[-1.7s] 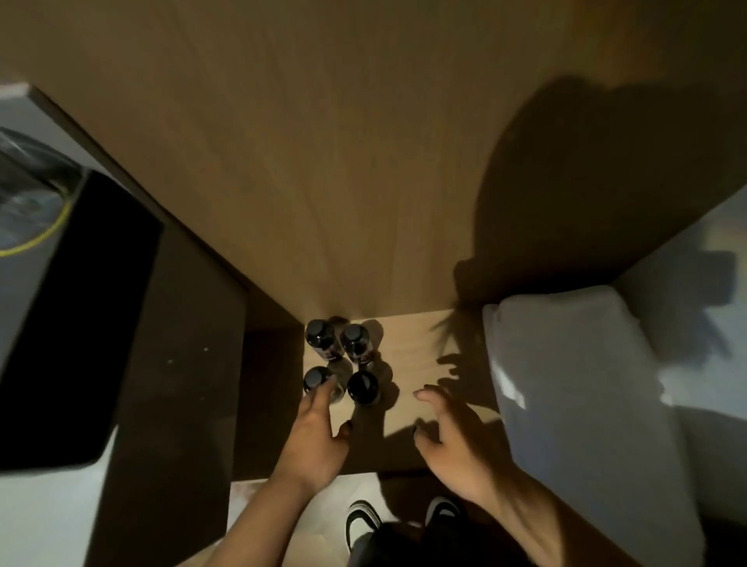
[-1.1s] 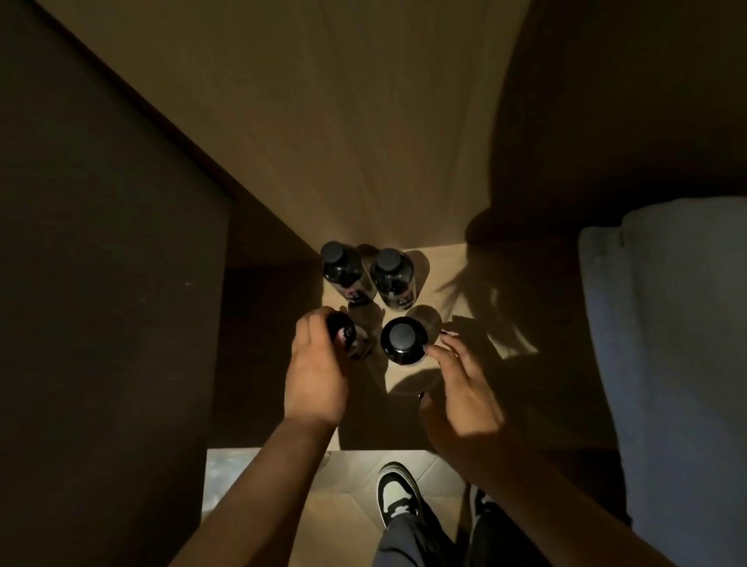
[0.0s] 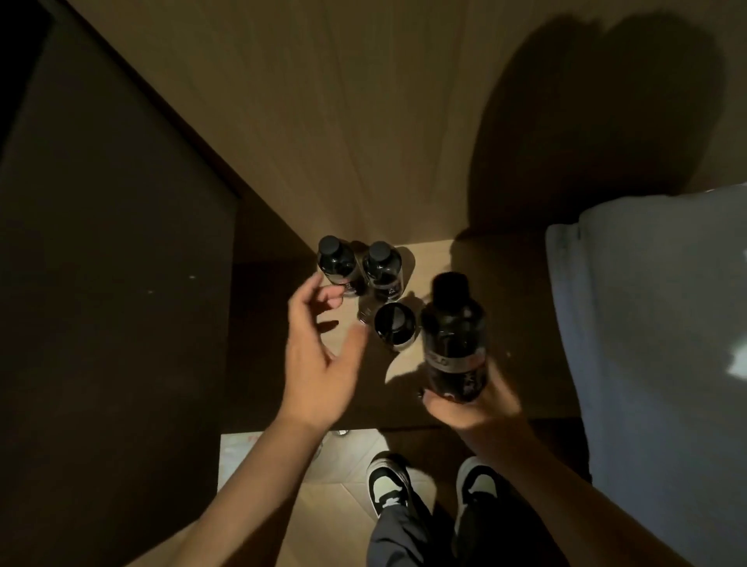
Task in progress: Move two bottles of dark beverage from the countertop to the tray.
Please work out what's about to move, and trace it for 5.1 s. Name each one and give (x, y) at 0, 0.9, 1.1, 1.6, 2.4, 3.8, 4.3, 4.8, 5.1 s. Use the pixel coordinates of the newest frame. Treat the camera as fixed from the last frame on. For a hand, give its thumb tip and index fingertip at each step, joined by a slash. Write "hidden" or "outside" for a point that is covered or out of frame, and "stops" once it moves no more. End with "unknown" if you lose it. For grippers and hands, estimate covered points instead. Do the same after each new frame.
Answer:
dark beverage bottle: (454, 345) (540, 309) (690, 222) hidden hidden hidden hidden hidden hidden
dark beverage bottle: (394, 324) (386, 291) (379, 228) hidden hidden hidden hidden hidden outside
left hand: (367, 319)/(327, 271) (399, 276)/(370, 262) (330, 148)/(332, 168) unknown
right hand: (430, 391)/(423, 383) (493, 367)/(506, 323) (577, 337)/(589, 290) unknown

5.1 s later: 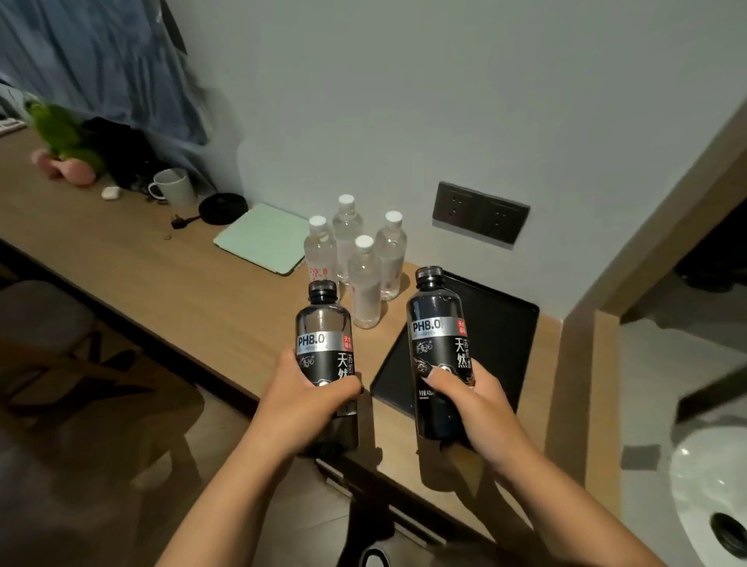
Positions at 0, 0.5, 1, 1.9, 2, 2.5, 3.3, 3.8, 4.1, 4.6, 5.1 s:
dark beverage bottle: (440, 353) (353, 272) (329, 274) (321, 292) (318, 291) (291, 269) hidden hidden hidden hidden hidden
dark beverage bottle: (327, 366) (292, 279) (300, 280) (288, 287) (280, 276) (247, 270) hidden hidden hidden hidden hidden
left hand: (364, 386)/(331, 353) (308, 303)/(305, 284) (306, 312)/(305, 276) (295, 313)/(297, 270) (290, 298)/(294, 257) (324, 335)/(347, 262) unknown
right hand: (422, 372)/(424, 363) (348, 318)/(365, 299) (326, 311)/(357, 300) (317, 324)/(348, 317) (318, 324)/(349, 313) (362, 359)/(415, 324) unknown

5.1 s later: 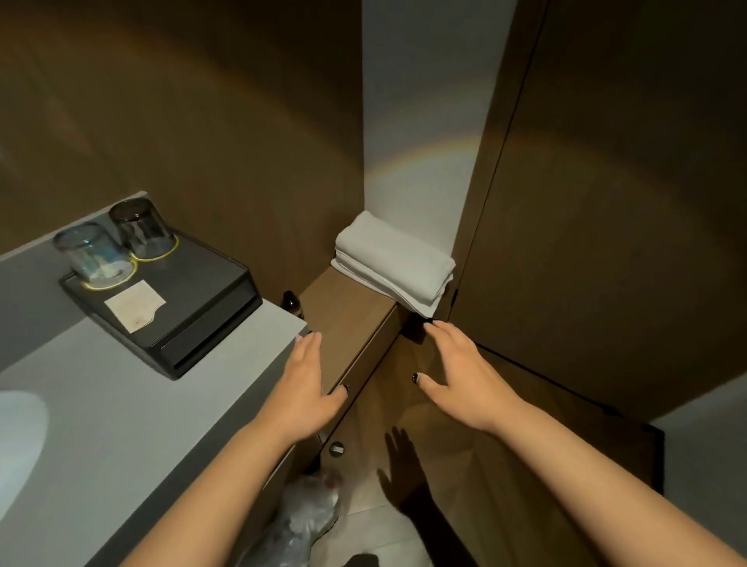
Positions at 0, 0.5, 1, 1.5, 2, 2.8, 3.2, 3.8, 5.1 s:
dark beverage bottle: (292, 306) (292, 306) (292, 306) (292, 306) (296, 305) (322, 288) (328, 292) (331, 287) (352, 171)
dark beverage bottle: hidden (271, 319) (271, 319) (271, 319) (271, 319) (271, 319) (276, 317) (284, 307) (331, 198)
left hand: (346, 381)/(316, 325) (360, 259)/(324, 258) (318, 250)/(285, 238) (301, 273)/(280, 263) (296, 299)/(288, 288) (303, 260)/(291, 254) (290, 305)/(261, 310) (291, 296)/(273, 302) (319, 158)/(321, 181)
right hand: (414, 369)/(423, 315) (381, 267)/(383, 239) (354, 221)/(345, 205) (335, 240)/(327, 234) (335, 282)/(327, 278) (329, 290)/(320, 282) (328, 293)/(322, 284) (330, 288)/(326, 282) (356, 156)/(348, 156)

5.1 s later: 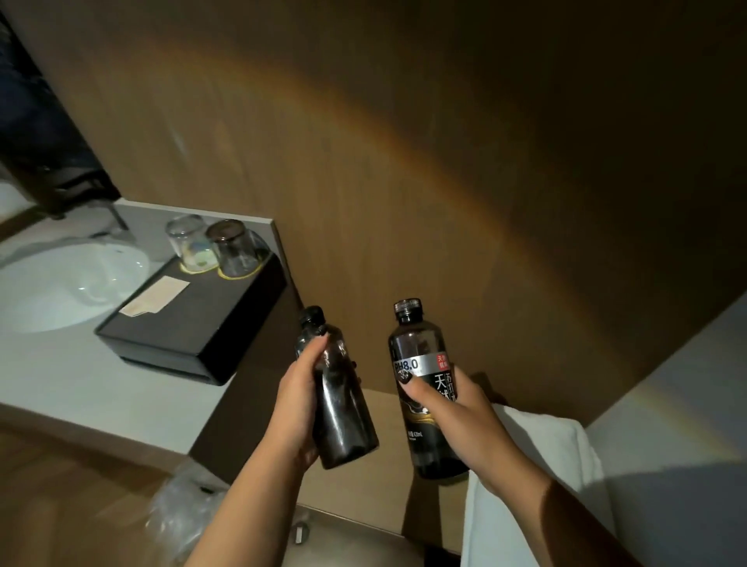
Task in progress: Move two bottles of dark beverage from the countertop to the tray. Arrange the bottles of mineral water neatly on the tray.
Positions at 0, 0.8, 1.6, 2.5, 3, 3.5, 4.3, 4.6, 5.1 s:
dark beverage bottle: (427, 388) (105, 433) outside outside outside outside outside outside outside
dark beverage bottle: (336, 388) outside outside outside outside outside outside outside outside
left hand: (332, 336)/(351, 357) outside outside outside outside outside outside outside outside
right hand: (405, 386)/(408, 370) (4, 476)/(54, 429) outside outside outside outside outside outside outside

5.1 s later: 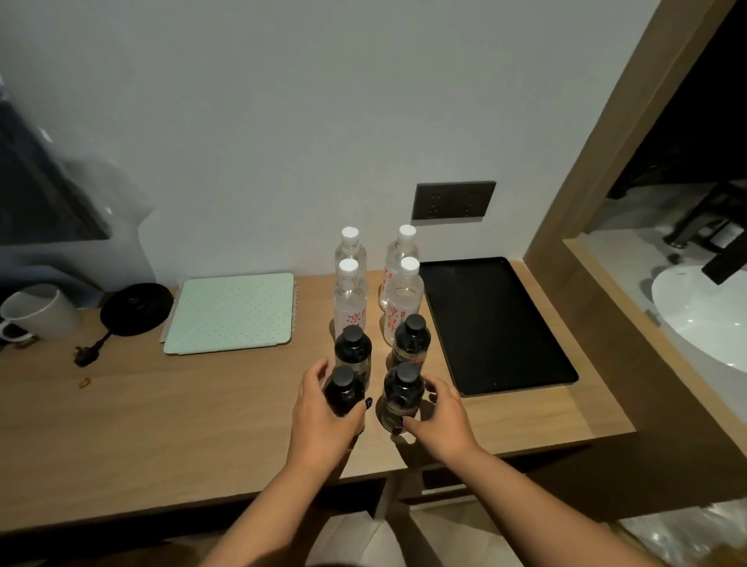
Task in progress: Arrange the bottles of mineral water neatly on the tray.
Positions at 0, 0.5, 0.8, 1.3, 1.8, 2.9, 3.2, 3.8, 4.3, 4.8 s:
clear water bottle with white cap: (400, 255) (400, 255) (400, 255) (400, 255) (400, 255) (413, 247) (416, 244) (469, 215) (479, 217) (482, 206)
clear water bottle with white cap: (350, 250) (350, 250) (350, 250) (350, 250) (350, 250) (363, 262) (362, 263) (363, 263) (375, 262) (360, 261)
left hand: (368, 404)/(326, 356) (462, 363)/(423, 308) (501, 352)/(463, 295) (467, 308)/(437, 259) (377, 235)/(362, 198) (366, 242)/(370, 232) (378, 249)/(361, 231) (375, 250)/(360, 228) (393, 252)/(378, 227) (374, 248)/(355, 225)
right hand: (402, 418)/(420, 373) (510, 379)/(515, 322) (574, 365)/(578, 302) (561, 329)/(561, 276) (447, 238)/(450, 207) (417, 226)/(407, 212) (418, 230)/(408, 218) (464, 212)/(453, 196) (478, 217)/(469, 201) (476, 213)/(467, 200)

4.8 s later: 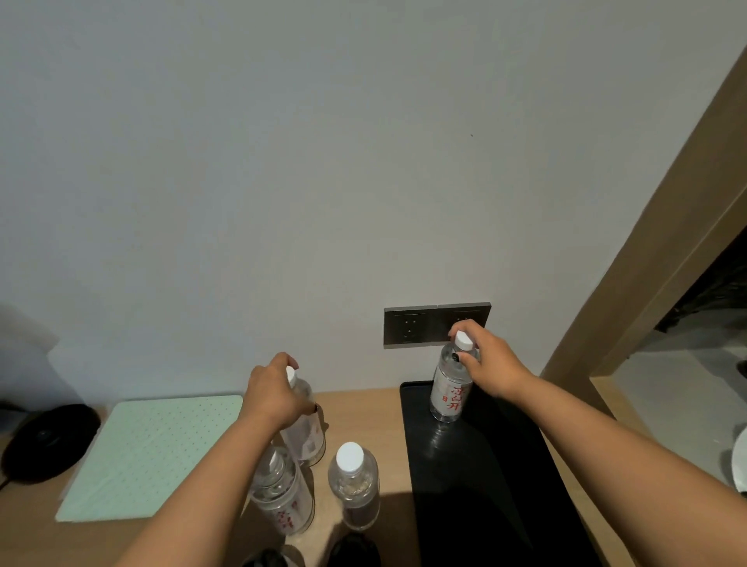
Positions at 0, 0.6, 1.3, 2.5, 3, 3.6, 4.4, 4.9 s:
clear water bottle with white cap: (453, 378) (476, 400) (476, 400) (477, 372) (476, 368) (465, 369) (451, 369) (451, 369)
clear water bottle with white cap: (301, 419) (340, 352) (422, 385) (520, 375) (508, 364) (512, 367) (501, 378) (501, 378)
left hand: (317, 404)/(298, 368) (337, 357)/(323, 293) (425, 388)/(406, 345) (471, 360)/(480, 335) (472, 349)/(478, 322) (467, 354)/(470, 312) (342, 410)/(330, 363) (308, 469)/(302, 420)
right hand: (459, 354)/(448, 335) (390, 374)/(399, 308) (444, 424)/(436, 354) (526, 347)/(527, 329) (511, 342)/(508, 323) (514, 349)/(513, 326) (377, 439)/(368, 399) (341, 459)/(345, 418)

